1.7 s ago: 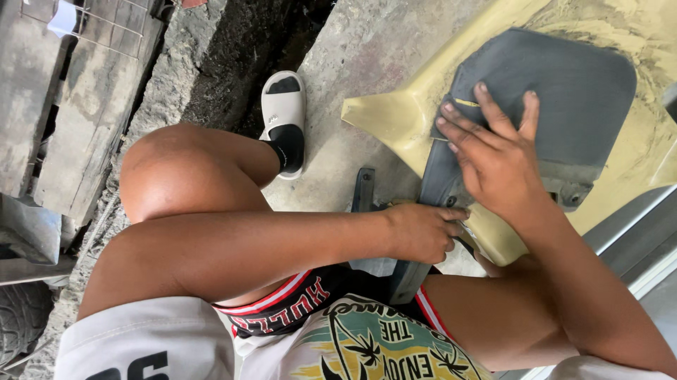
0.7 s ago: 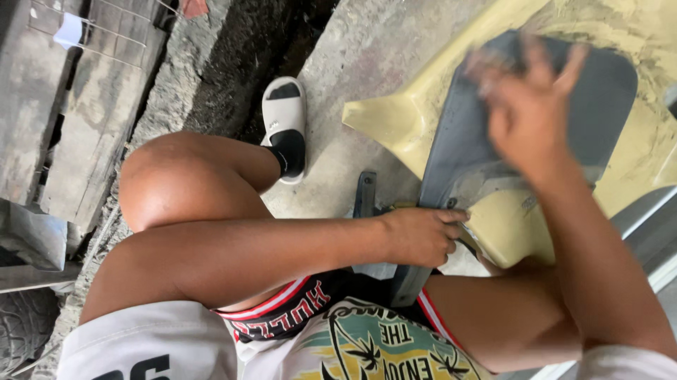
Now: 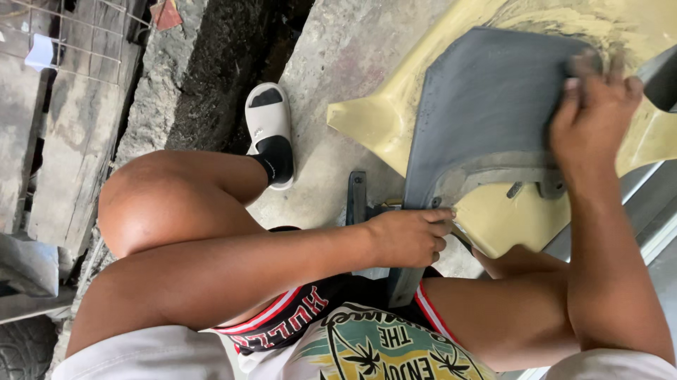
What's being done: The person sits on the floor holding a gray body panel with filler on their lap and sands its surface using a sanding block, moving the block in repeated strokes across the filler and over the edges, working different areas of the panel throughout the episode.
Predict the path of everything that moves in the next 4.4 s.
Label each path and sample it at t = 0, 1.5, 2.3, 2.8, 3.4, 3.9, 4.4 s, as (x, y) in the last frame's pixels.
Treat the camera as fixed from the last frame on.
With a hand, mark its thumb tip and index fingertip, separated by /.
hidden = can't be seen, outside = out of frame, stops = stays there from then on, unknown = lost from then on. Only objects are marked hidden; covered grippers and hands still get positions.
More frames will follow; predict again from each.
gray plastic body panel: (489, 116) (500, 107) (449, 117) (453, 111) (447, 108) stops
sanding block wrapped in sandpaper: (592, 63) (455, 68) (500, 70) (494, 128) (553, 117) (545, 105) (542, 78)
left hand: (418, 252)/(418, 251) (402, 247)/(414, 247) (400, 245)/(416, 244) (400, 249)/(420, 250) (396, 254)/(418, 250) (397, 255)/(420, 249) (404, 261)/(423, 257)
right hand: (575, 90)/(568, 62) (448, 113)/(434, 87) (491, 110)/(476, 78) (489, 165)/(474, 144) (523, 143)/(527, 114) (515, 138)/(513, 107) (522, 107)/(516, 77)

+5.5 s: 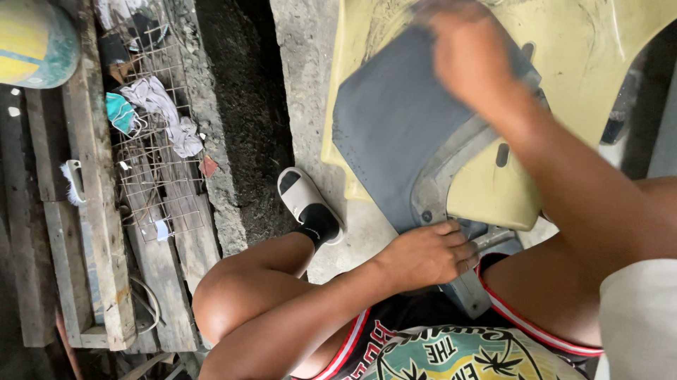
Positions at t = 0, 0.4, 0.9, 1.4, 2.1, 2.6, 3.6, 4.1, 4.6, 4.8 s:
gray plastic body panel: (413, 121) (423, 104) (423, 96) (419, 98) (404, 115) (403, 103) (403, 105) (403, 104) (409, 93) (409, 102)
sanding block wrapped in sandpaper: (436, 11) (344, 159) (363, 158) (378, 179) (433, 101) (423, 127) (430, 131) (443, 107) (387, 154) (472, 16)
right hand: (439, 39)/(413, 11) (367, 178)/(334, 173) (395, 180)/(358, 171) (415, 184)/(382, 178) (471, 129)/(429, 120) (466, 150)/(427, 140) (456, 163)/(419, 152) (467, 137)/(431, 127) (427, 166)/(394, 170) (487, 48)/(452, 30)

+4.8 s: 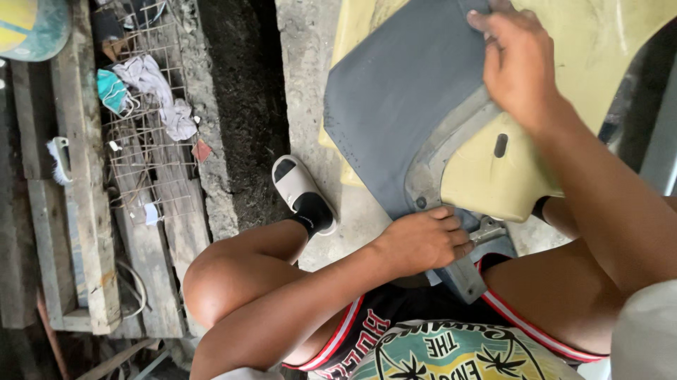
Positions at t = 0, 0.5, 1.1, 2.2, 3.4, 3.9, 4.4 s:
gray plastic body panel: (410, 95) (414, 93) (418, 95) (414, 94) (421, 79) (404, 103) (420, 94)
sanding block wrapped in sandpaper: (478, 11) (448, 0) outside (475, 16) (384, 115) (417, 33) outside
right hand: (491, 44)/(457, 23) (466, 33)/(442, 6) (461, 12)/outside (475, 56)/(464, 35) (399, 152)/(382, 138) (417, 78)/(403, 68) (444, 10)/(439, 9)

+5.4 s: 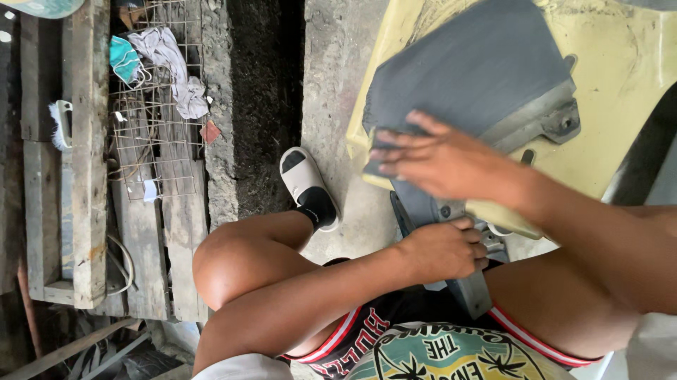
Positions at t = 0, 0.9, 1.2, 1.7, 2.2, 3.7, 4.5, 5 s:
gray plastic body panel: (465, 90) (480, 79) (498, 81) (456, 99) (450, 104) (438, 102) (435, 107) (441, 110)
sanding block wrapped in sandpaper: (383, 154) (407, 64) (407, 50) (504, 15) (501, 53) (439, 140) (479, 119) (511, 118)
right hand: (412, 164)/(391, 155) (417, 99)/(402, 86) (411, 83)/(399, 72) (485, 46)/(471, 39) (497, 86)/(487, 81) (451, 174)/(427, 150) (495, 115)/(486, 101) (533, 109)/(505, 98)

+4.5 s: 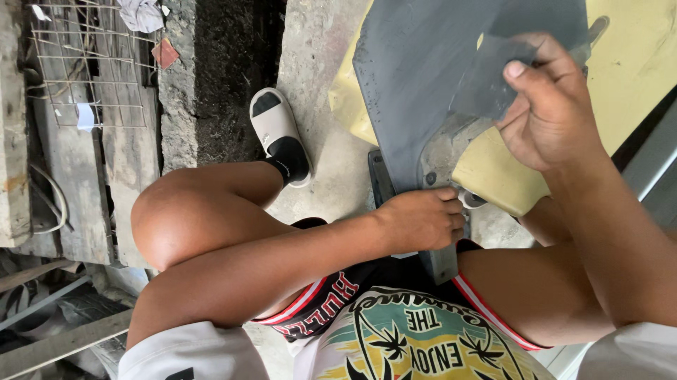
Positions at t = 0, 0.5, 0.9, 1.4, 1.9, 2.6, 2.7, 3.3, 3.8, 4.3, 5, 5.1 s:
gray plastic body panel: (439, 58) (444, 63) (451, 67) (451, 72) (449, 72) (448, 71) (448, 69) (447, 68) stops
sanding block wrapped in sandpaper: (493, 76) (533, 78) (462, 140) (459, 147) (458, 143) (463, 137) (436, 172) (470, 129) (471, 120) (447, 135) (446, 111) (525, 42)
right hand: (512, 73)/(506, 54) (561, 70)/(533, 51) (446, 161)/(448, 135) (444, 157)/(444, 133) (440, 157)/(439, 139) (438, 152)/(434, 139) (432, 167)/(427, 151) (447, 138)/(446, 131) (451, 130)/(446, 117) (444, 136)/(441, 123) (471, 155)/(448, 146) (530, 93)/(504, 89)

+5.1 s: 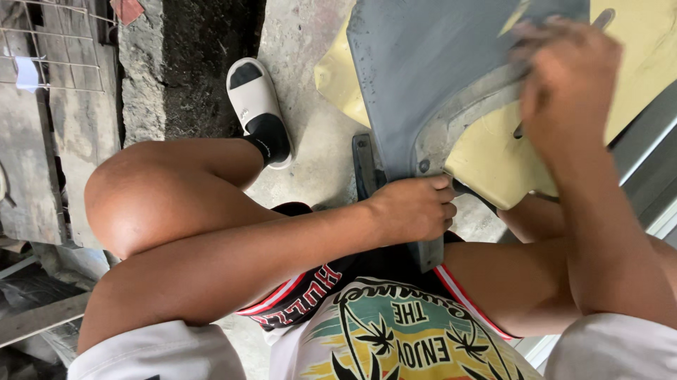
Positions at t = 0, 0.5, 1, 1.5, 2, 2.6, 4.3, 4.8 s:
gray plastic body panel: (440, 47) (438, 47) (435, 44) (436, 46) (432, 27) (410, 53) hidden hidden
sanding block wrapped in sandpaper: (529, 27) (549, 24) (563, 12) (494, 23) (440, 43) outside outside outside
left hand: (423, 223)/(424, 222) (425, 223)/(426, 221) (420, 223)/(422, 220) (421, 224)/(427, 219) (422, 223)/(430, 218) (406, 214)/(423, 213) unknown
right hand: (528, 83)/(502, 76) (534, 81)/(507, 58) (540, 67)/(527, 37) (508, 66)/(486, 53) (469, 83)/(435, 66) (475, 31)/(454, 2) outside (459, 2)/outside

